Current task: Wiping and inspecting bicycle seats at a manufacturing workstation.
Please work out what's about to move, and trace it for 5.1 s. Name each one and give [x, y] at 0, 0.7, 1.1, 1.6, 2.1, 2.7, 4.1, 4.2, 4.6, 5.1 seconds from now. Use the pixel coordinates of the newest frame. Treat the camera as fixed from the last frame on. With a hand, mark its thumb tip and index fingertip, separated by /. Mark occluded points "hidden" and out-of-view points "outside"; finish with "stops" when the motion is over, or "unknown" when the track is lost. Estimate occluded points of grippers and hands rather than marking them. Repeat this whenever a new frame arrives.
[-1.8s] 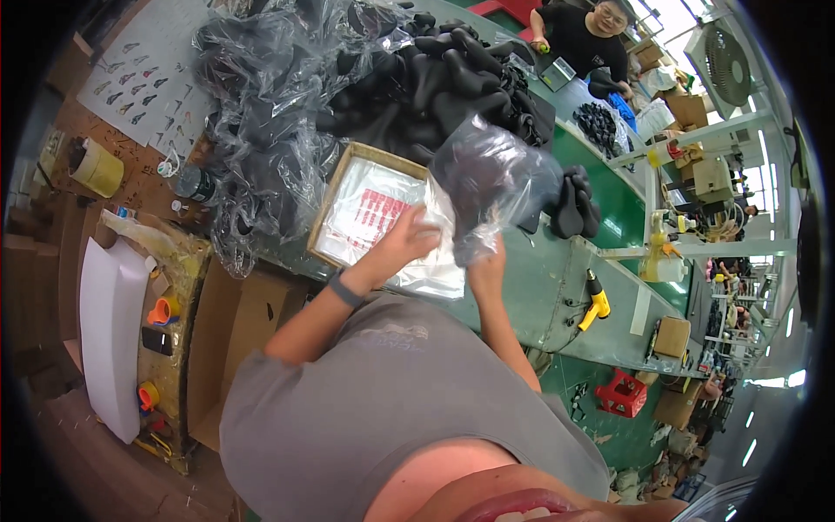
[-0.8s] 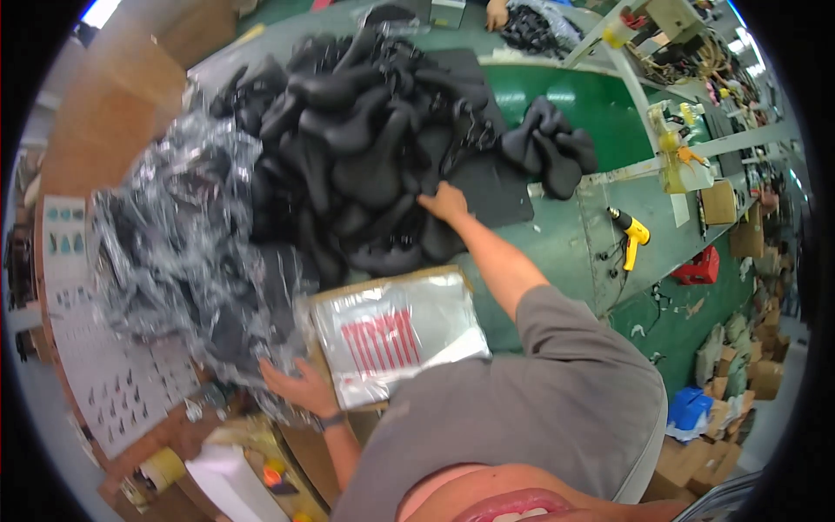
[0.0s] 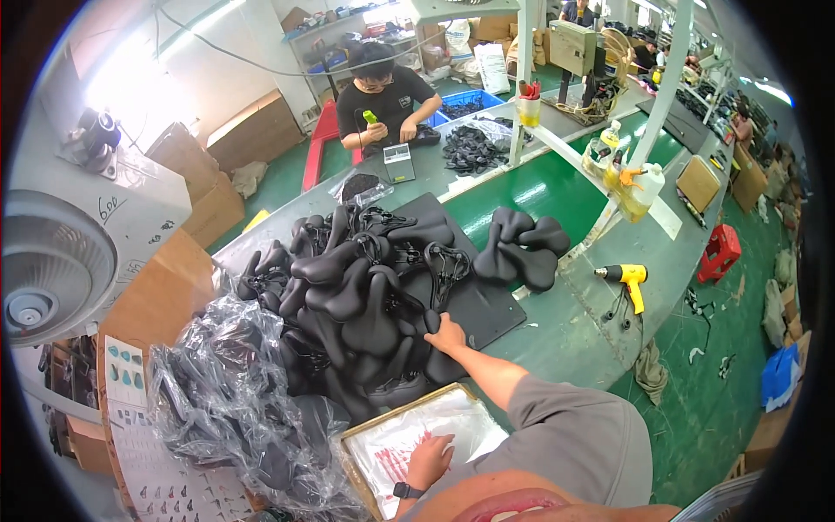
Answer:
black bicycle seat: [444, 361] [533, 421] [460, 390] [551, 416] [553, 407] [458, 433] [288, 441] stops
clear plastic bag: hidden hidden hidden hidden [432, 423] [416, 482] [288, 447] stops
black bicycle seat: [445, 270] [445, 270] [445, 270] [445, 270] [445, 270] [445, 270] [445, 312] [449, 328] [448, 426] [543, 446]
left hand: [451, 448]/[451, 437] [475, 440]/[474, 426] [523, 442]/[523, 410] [473, 418]/[461, 420] [445, 414]/[451, 417] outside/[434, 520] [401, 436]/[392, 422] [399, 433]/[391, 419] [538, 498]/[539, 473] [463, 404]/[454, 406]
right hand: [429, 335]/[446, 314] [544, 442]/[554, 436] [513, 421]/[499, 450] [572, 489]/[546, 484] [542, 458]/[549, 446] [480, 468]/[472, 445] [462, 324]/[464, 328] [481, 341]/[471, 355] [511, 434]/[472, 468] [571, 473]/[528, 487]

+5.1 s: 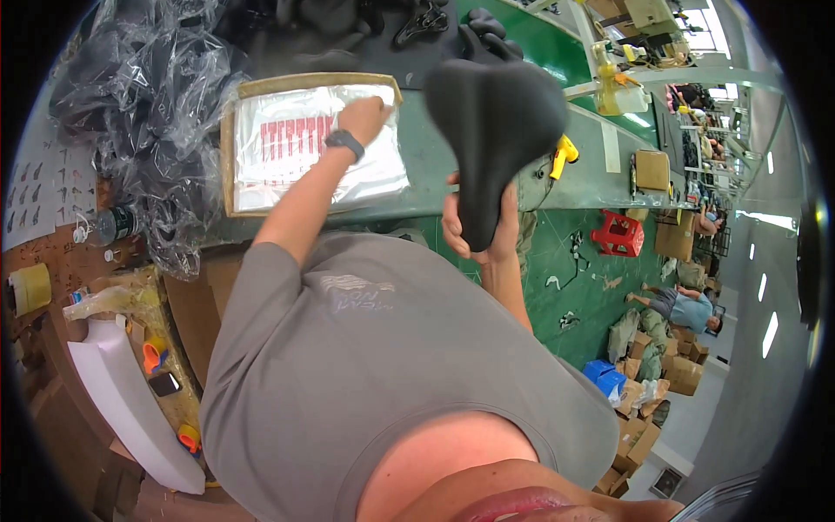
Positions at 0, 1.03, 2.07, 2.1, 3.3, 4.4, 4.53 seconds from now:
black bicycle seat: [491, 133] [453, 177] [362, 158] [361, 158] [338, 111] [176, 96] [184, 91]
clear plastic bag: [317, 146] [324, 142] [354, 149] [353, 149] [342, 134] [177, 102] [188, 95]
left hand: [385, 106]/[373, 107] [366, 140]/[367, 138] [363, 166]/[366, 163] [363, 171]/[366, 168] [337, 151]/[340, 146] [188, 135]/[152, 146] [203, 143]/[163, 144]
right hand: [509, 181]/[451, 180] [431, 209]/[440, 206] [385, 183]/[385, 152] [385, 183]/[385, 151] [421, 199]/[410, 172] [414, 183]/[413, 169] [411, 166]/[411, 153]

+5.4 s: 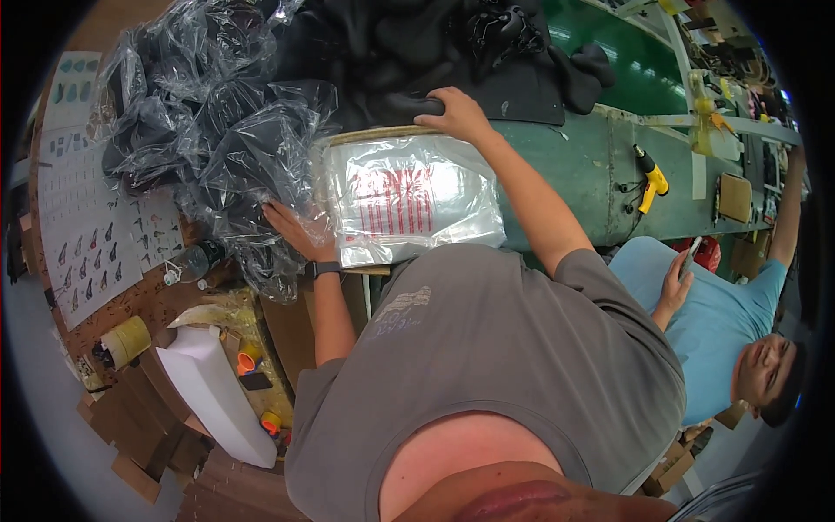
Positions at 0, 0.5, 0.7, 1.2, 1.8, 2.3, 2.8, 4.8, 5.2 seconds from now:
black bicycle seat: [410, 108] [529, 168] [522, 192] [521, 196] [521, 201] [522, 206] stops
left hand: [312, 201]/[271, 199] [315, 202]/[274, 197] [315, 203]/[272, 196] [311, 201]/[272, 196] [314, 203]/[273, 196] [310, 203]/[275, 196] [306, 199]/[271, 196] [324, 191]/[319, 168] [326, 181]/[322, 158]
right hand: [422, 119]/[435, 95] [534, 175]/[530, 178] [516, 204]/[517, 205] [512, 213]/[507, 219] [512, 215]/[509, 219] [512, 218]/[511, 222] [517, 210]/[513, 214] [460, 365]/[463, 363] [446, 377]/[448, 374]

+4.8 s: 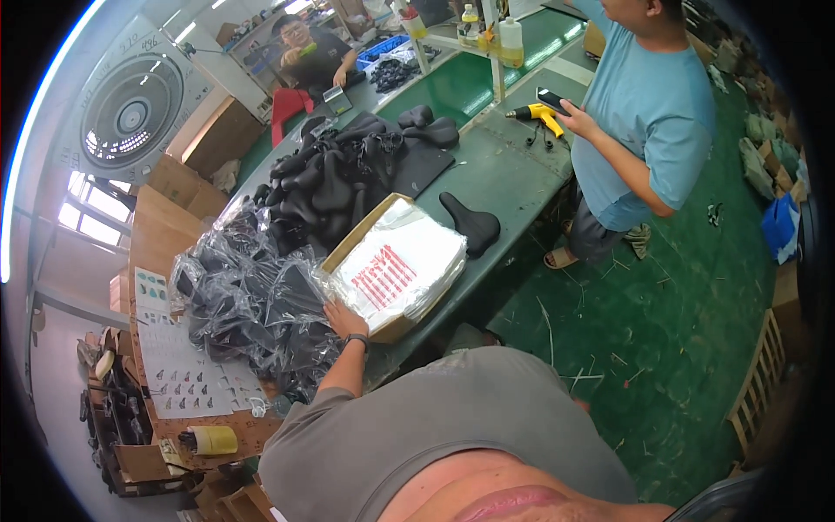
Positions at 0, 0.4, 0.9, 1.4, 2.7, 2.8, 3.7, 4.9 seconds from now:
left hand: [348, 311]/[335, 297] [346, 305]/[335, 292] [348, 304]/[336, 292] [347, 304]/[335, 292] [362, 291]/[336, 280] [407, 279]/[386, 256] [534, 329]/[541, 315] [672, 372]/[673, 368]
right hand: [573, 381]/[576, 378] [565, 399]/[568, 396] [563, 407]/[564, 405] [555, 412]/[555, 411] [567, 402]/[564, 402] [564, 409]/[562, 410] [535, 446]/[531, 449] [568, 480]/[569, 477]

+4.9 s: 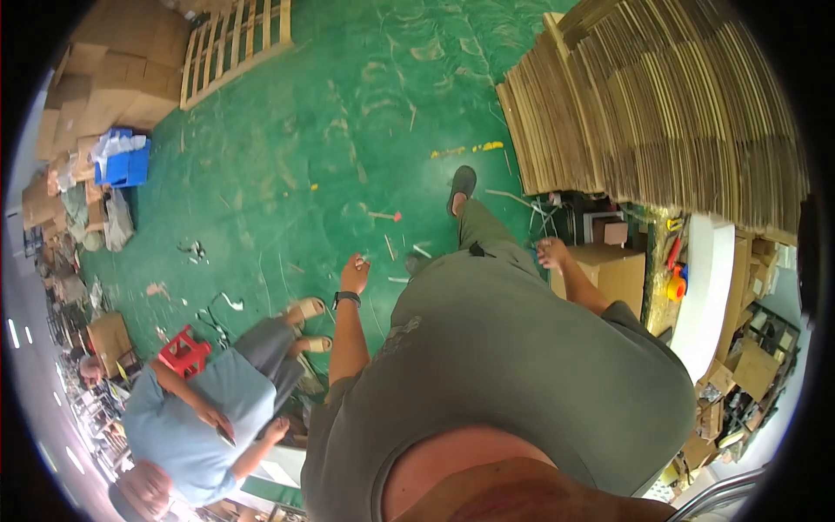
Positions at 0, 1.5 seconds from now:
left hand: [366, 262]/[357, 255] outside
right hand: [535, 244]/[533, 247] [526, 25]/[522, 29]

